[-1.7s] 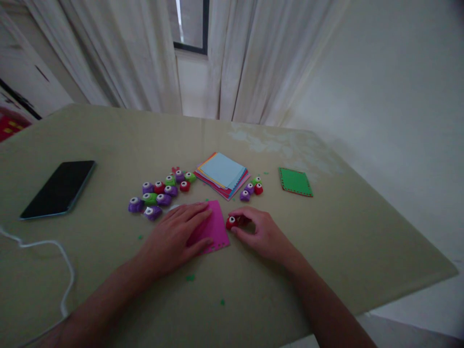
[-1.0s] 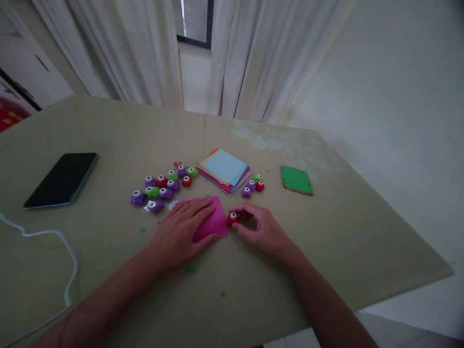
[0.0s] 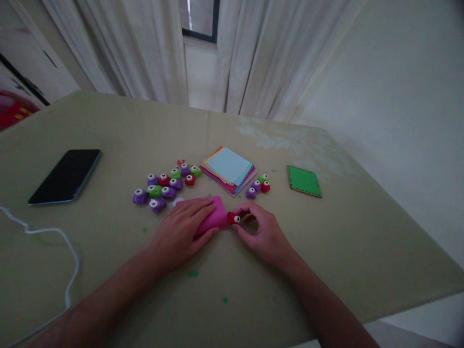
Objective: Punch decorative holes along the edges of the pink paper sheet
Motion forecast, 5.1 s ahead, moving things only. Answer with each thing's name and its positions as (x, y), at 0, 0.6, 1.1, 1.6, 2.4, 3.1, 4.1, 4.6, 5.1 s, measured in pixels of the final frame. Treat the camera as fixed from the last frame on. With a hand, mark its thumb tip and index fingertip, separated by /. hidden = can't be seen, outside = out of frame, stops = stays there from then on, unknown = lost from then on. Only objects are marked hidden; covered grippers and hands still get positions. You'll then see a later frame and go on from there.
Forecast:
red craft punch: (233, 218) (234, 223) (234, 228) (229, 228) (229, 233) stops
left hand: (216, 228)/(217, 205) (218, 230)/(218, 207) (219, 231)/(218, 205) (220, 235)/(218, 205) stops
right hand: (236, 226)/(235, 216) (240, 229)/(233, 222) (239, 232)/(232, 227) (233, 232)/(227, 226) (233, 236)/(227, 230) (234, 238)/(227, 230) stops

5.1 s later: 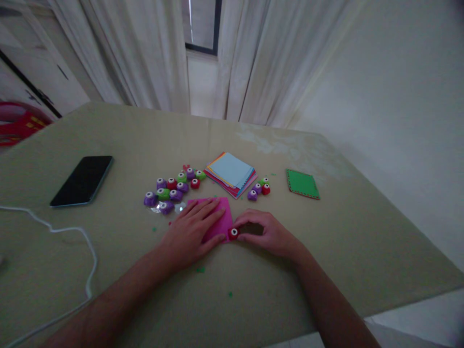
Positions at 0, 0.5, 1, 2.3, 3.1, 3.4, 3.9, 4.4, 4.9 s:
pink paper sheet: (209, 220) (209, 222) (210, 215) (208, 215) (213, 221) (218, 229) (218, 231) (210, 221) (209, 220)
red craft punch: (233, 234) (233, 235) (235, 234) (234, 233) (245, 211) (251, 202) stops
red craft punch: (195, 184) (195, 184) (195, 184) (195, 184) (195, 184) (195, 184) (195, 185) (228, 201) (243, 219)
left hand: (224, 237)/(227, 209) (224, 236)/(226, 209) (230, 242)/(241, 233) (223, 232)/(230, 225) (217, 228)/(221, 206) (224, 240)/(229, 214) (222, 236)/(226, 219) (220, 233)/(220, 206) (221, 235)/(220, 204)
right hand: (236, 238)/(232, 230) (236, 238)/(233, 231) (240, 238)/(236, 223) (234, 243)/(232, 218) (246, 215)/(244, 208) (250, 207)/(252, 195) (193, 191)/(191, 184) (220, 204)/(220, 199) (242, 224)/(235, 213)

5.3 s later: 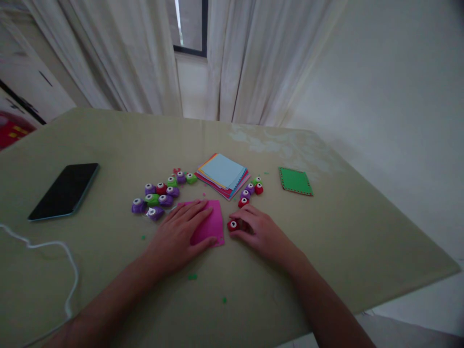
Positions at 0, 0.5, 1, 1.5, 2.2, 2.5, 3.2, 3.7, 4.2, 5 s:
red craft punch: (233, 226) (229, 221) (229, 220) (225, 228) (223, 231) stops
left hand: (216, 239)/(212, 208) (218, 238)/(213, 208) (218, 239)/(214, 208) (218, 239)/(214, 208) (218, 240)/(214, 209) (217, 240)/(215, 208) (216, 237)/(219, 235) (219, 235)/(214, 241) (217, 234)/(211, 242) (220, 234)/(216, 237)
right hand: (233, 232)/(229, 221) (229, 228)/(227, 220) (229, 227)/(229, 219) (227, 234)/(223, 225) (229, 236)/(222, 227) (229, 237)/(222, 228) (229, 240)/(219, 235) (227, 237)/(222, 238) (225, 236)/(220, 236) (220, 231)/(219, 227)

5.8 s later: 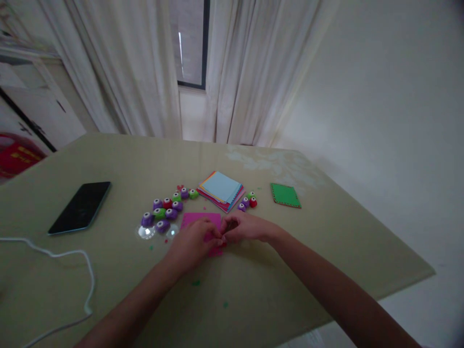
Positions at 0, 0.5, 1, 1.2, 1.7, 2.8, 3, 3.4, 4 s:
left hand: (219, 240)/(218, 242) (215, 239)/(225, 234) (219, 239)/(222, 238) (218, 239)/(221, 237) (216, 239)/(223, 241) (216, 240)/(221, 241) (218, 241)/(222, 240) (207, 252)/(211, 228) (202, 252)/(207, 229)

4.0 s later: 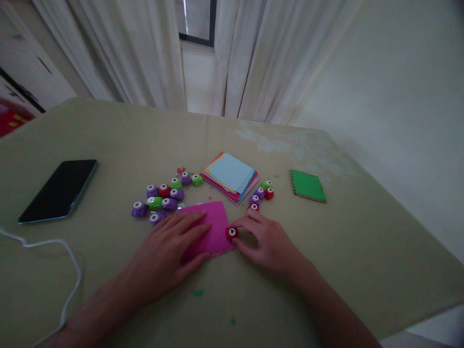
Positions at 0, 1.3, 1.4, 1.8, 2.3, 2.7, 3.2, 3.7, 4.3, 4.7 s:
red craft punch: (232, 234) (230, 235) (231, 235) (231, 234) (231, 234) (233, 230) (239, 223) (242, 213) stops
right hand: (235, 238)/(230, 230) (240, 238)/(228, 238) (241, 237)/(228, 239) (234, 235)/(230, 242) (235, 235)/(232, 242) (234, 236)/(234, 231) (241, 228)/(239, 224) (243, 223)/(238, 221) (230, 234)/(229, 233) (228, 235)/(226, 234)

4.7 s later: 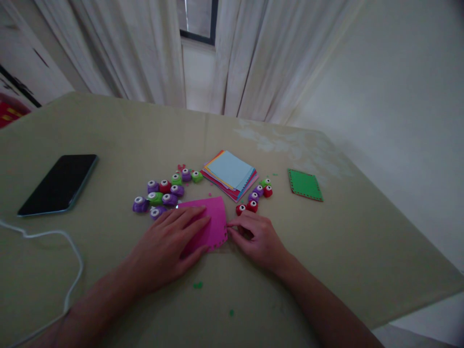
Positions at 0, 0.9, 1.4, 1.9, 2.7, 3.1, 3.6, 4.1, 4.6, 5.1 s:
pink paper sheet: (204, 224) (200, 225) (200, 225) (201, 225) (202, 226) (202, 226) (202, 226) (203, 227) (203, 230) (205, 240)
left hand: (203, 245)/(212, 217) (206, 245)/(222, 224) (205, 246)/(223, 224) (205, 246)/(224, 227) (206, 246)/(226, 227) (206, 247)/(226, 228) (204, 247)/(225, 229) (205, 247)/(225, 229) (199, 254)/(228, 241) (209, 266)/(234, 247)
right hand: (228, 230)/(225, 229) (223, 233)/(222, 236) (224, 233)/(223, 235) (227, 232)/(224, 235) (230, 233)/(228, 236) (230, 233)/(229, 237) (232, 234)/(232, 237) (237, 229)/(236, 233) (255, 207)/(255, 213) (248, 213)/(246, 219)

